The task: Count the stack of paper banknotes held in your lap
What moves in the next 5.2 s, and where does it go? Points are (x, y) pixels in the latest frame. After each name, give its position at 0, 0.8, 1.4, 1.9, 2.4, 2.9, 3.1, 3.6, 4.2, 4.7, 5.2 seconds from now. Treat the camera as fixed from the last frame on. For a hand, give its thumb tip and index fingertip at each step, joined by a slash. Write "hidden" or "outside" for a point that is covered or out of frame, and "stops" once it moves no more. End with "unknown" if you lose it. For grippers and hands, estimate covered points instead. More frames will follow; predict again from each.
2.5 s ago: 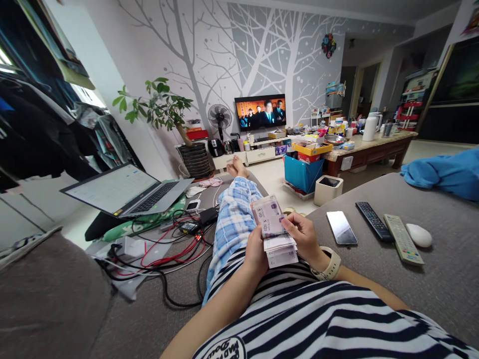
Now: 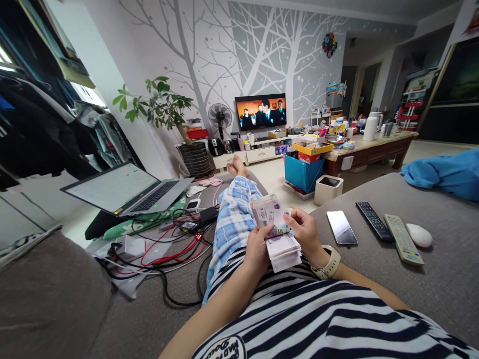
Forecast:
left hand: (274, 225)/(273, 220) (269, 220)/(273, 220) (269, 222)/(274, 223) (270, 223)/(275, 222) (271, 223)/(275, 224) (267, 218)/(274, 217) (266, 219)/(273, 217) (273, 224)/(273, 220) (270, 221)/(274, 221) stops

